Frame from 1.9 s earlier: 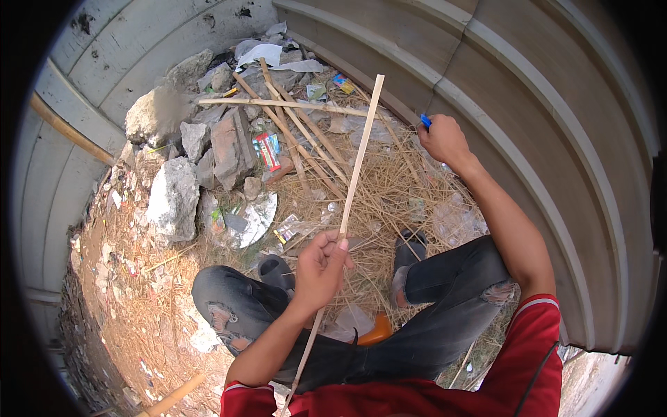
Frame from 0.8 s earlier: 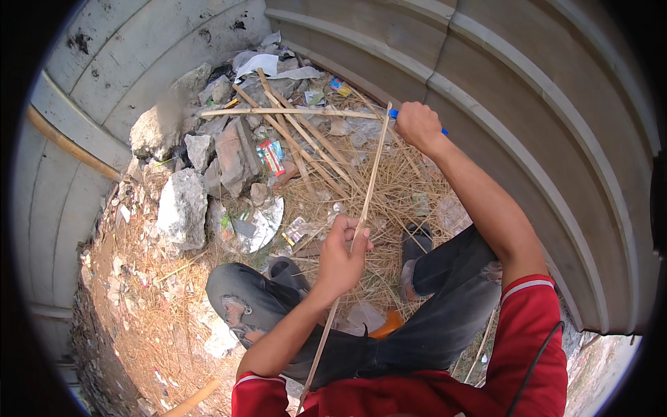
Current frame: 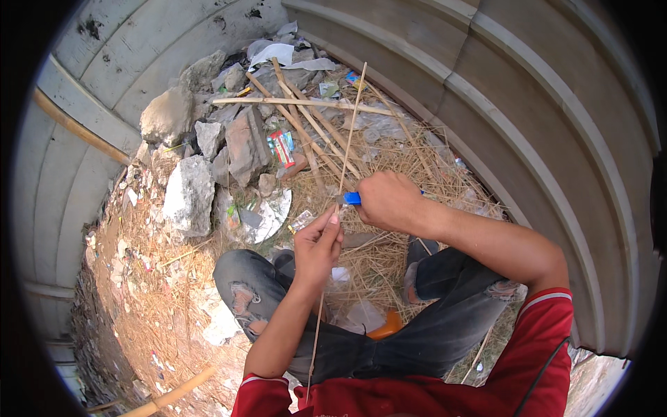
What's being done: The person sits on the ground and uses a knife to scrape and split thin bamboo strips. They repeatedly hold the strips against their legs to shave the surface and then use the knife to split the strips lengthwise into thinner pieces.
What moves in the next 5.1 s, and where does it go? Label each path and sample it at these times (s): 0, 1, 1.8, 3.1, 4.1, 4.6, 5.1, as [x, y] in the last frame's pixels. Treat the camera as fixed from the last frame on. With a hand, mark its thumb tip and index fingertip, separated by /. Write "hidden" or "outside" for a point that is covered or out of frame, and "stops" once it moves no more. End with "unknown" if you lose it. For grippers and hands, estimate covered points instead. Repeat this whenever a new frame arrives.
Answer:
thin bamboo strip: [336, 217] [344, 232] [353, 237] [555, 54] hidden hidden hidden
blue utility knife: [360, 198] [429, 121] [436, 124] [600, 126] hidden [342, 133] [333, 137]
left hand: [334, 217]/[342, 208] [340, 233]/[357, 230] [354, 234]/[363, 230] [148, 290]/[96, 246] unknown
right hand: [365, 201]/[374, 198] [437, 126]/[445, 131] [404, 126]/[405, 127] [573, 84]/[570, 83] [413, 60]/[416, 53] [349, 149]/[352, 145] [347, 155]/[351, 152]

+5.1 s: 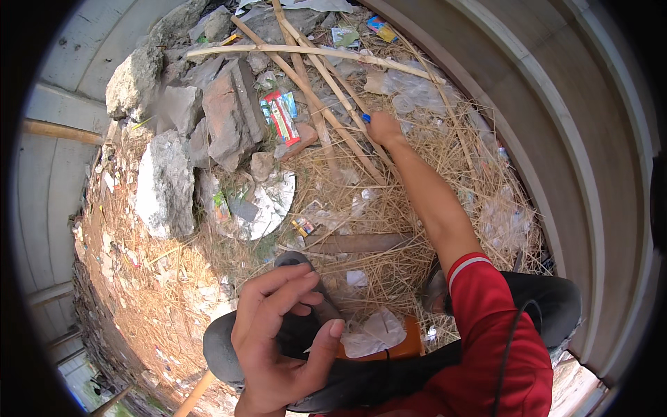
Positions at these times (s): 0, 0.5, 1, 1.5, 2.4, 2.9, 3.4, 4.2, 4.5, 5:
blue utility knife: [367, 119] [378, 118] [354, 5] [523, 39] [509, 213] [574, 217] [489, 195] stops
wide bamboo slat: [346, 89] [334, 90] outside [559, 99] [178, 352] [187, 398] outside [199, 416] outside outside
flat brown wooden plank: [356, 244] [356, 244] [356, 244] [356, 244] [356, 244] [356, 244] [366, 243] [373, 210] [371, 220] [383, 233]
pale narrow bamboo strip: [313, 50] [277, 34] [283, 50] [292, 74] stops
tan bamboo strip: [311, 96] [311, 96] [276, 134] stops
left hand: [334, 318]/[308, 276] [316, 324]/[291, 286] [306, 314]/[286, 283] [304, 318]/[280, 287] [66, 347]/[85, 364] unknown
right hand: [369, 126]/[374, 121] [369, 123]/[375, 122] [354, 14]/[357, 9] [532, 54]/[527, 44] [508, 252]/[515, 230] [551, 227]/[557, 212] [384, 237]/[381, 226] [382, 212]/[374, 199] [389, 223]/[372, 207] [389, 215]/[392, 202]

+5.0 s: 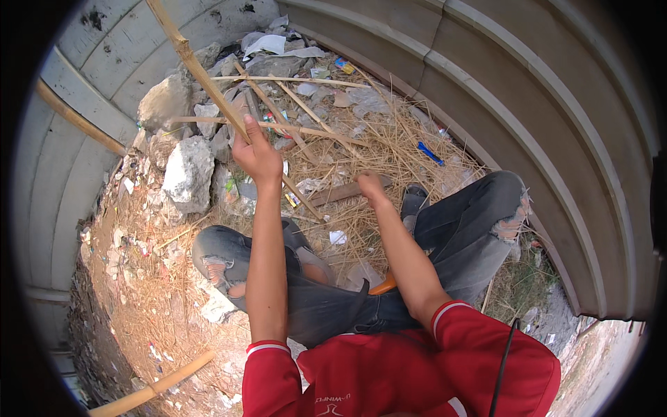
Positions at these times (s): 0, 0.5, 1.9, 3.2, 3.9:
wide bamboo slat: [240, 125] [220, 144] [266, 175] [338, 70] [380, 123]
machete with wrapped handle: hidden [487, 250] [483, 237] [361, 55] [407, 112]
orange plastic stool: [384, 285] hidden hidden [386, 280] [378, 302]
left hand: [241, 121]/[258, 137] [230, 135]/[246, 151] [212, 129]/[237, 148] [394, 286]/[382, 283] [401, 294]/[390, 296]
right hand: [352, 178]/[355, 173] [372, 168]/[369, 157] [477, 250]/[476, 256] outside [368, 101]/[368, 105]

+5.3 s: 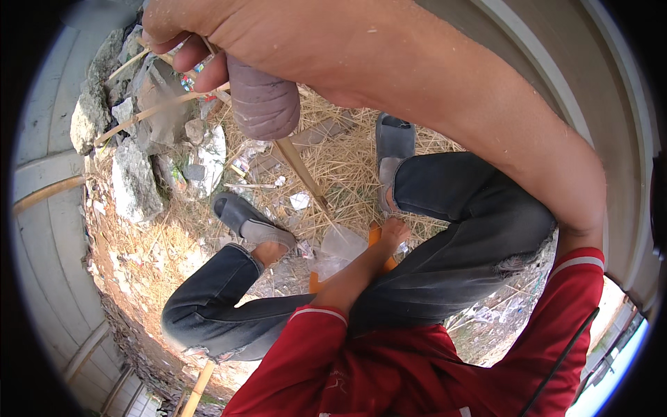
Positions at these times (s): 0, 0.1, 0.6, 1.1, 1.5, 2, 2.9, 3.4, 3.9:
wide bamboo slat: [287, 151] [265, 170] [261, 64] [262, 42] [190, 53] [160, 98] [180, 93] [174, 85] outside
machete with wrapped handle: [263, 94] [243, 111] [298, 48] [293, 50] [213, 28] [184, 71] [201, 58] outside outside
flat brown wooden plank: [311, 138] [311, 138] [311, 138] [311, 138] [311, 138] [311, 138] [311, 138] [311, 138] [295, 147]
orange plastic stool: [360, 263] [359, 261] [359, 261] [364, 258] [355, 264] [351, 334] [383, 260] [390, 262] [378, 273]
left hand: [398, 233]/[396, 235] [400, 232]/[398, 234] [464, 230]/[470, 222] [389, 272]/[367, 258] [394, 269]/[373, 259] [391, 323]/[383, 299] [433, 255]/[413, 249] [395, 215]/[386, 217] [298, 155]/[291, 136]
right hand: [224, 56]/[222, 22] [146, 50]/[185, 38] outside/[236, 2] outside [200, 78]/[230, 63] [192, 108]/[208, 94] [203, 101]/[217, 80] [66, 116]/[132, 53] [354, 5]/[375, 2]

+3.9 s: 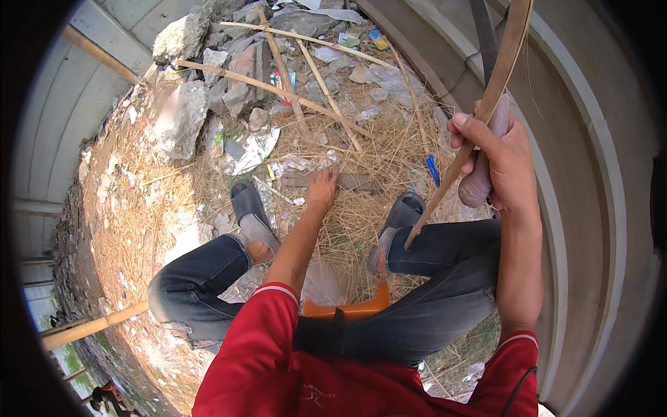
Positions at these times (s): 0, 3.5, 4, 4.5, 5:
wide bamboo slat: [484, 113] [465, 108] [450, 95] [449, 127] [215, 178]
machete with wrapped handle: [493, 83] [489, 93] [468, 93] [453, 109] [314, 136]
right hand: [455, 115]/[462, 117] [446, 106]/[449, 109] [421, 112]/[423, 115] [399, 152]/[402, 150] [279, 230]/[303, 211]

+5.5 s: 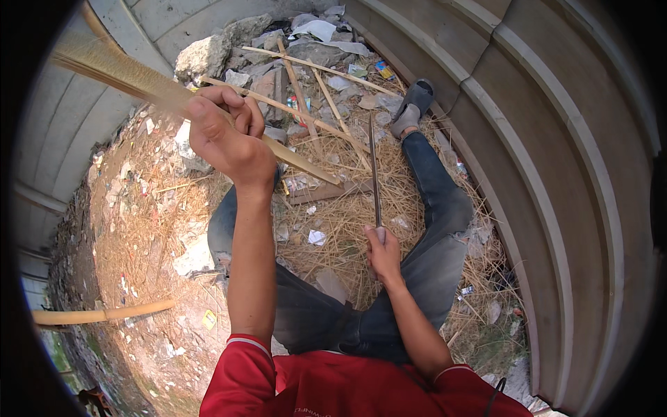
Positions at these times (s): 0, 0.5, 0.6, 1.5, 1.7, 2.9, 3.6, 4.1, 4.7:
wide bamboo slat: [214, 117] [268, 92] [277, 87] [263, 93] [255, 112] [276, 100] [284, 106] [266, 107] [230, 116]
machete with wrapped handle: [376, 198] [408, 156] [359, 190] [385, 195] [390, 178] [349, 227] [354, 216] [346, 229] [345, 226]
left hand: [190, 99]/[237, 99] [273, 82]/[287, 97] [287, 77]/[297, 91] [264, 84]/[288, 104] [249, 98]/[275, 121] [280, 87]/[292, 100] [292, 97]/[302, 107] [269, 94]/[284, 107] [235, 105]/[251, 125]
right hand: [367, 228]/[370, 239] [375, 211]/[361, 220] [357, 227]/[355, 234] [380, 221]/[363, 236] [397, 207]/[378, 224] [353, 242]/[356, 249] [352, 241]/[353, 256] [346, 248]/[350, 261] [347, 251]/[346, 263]

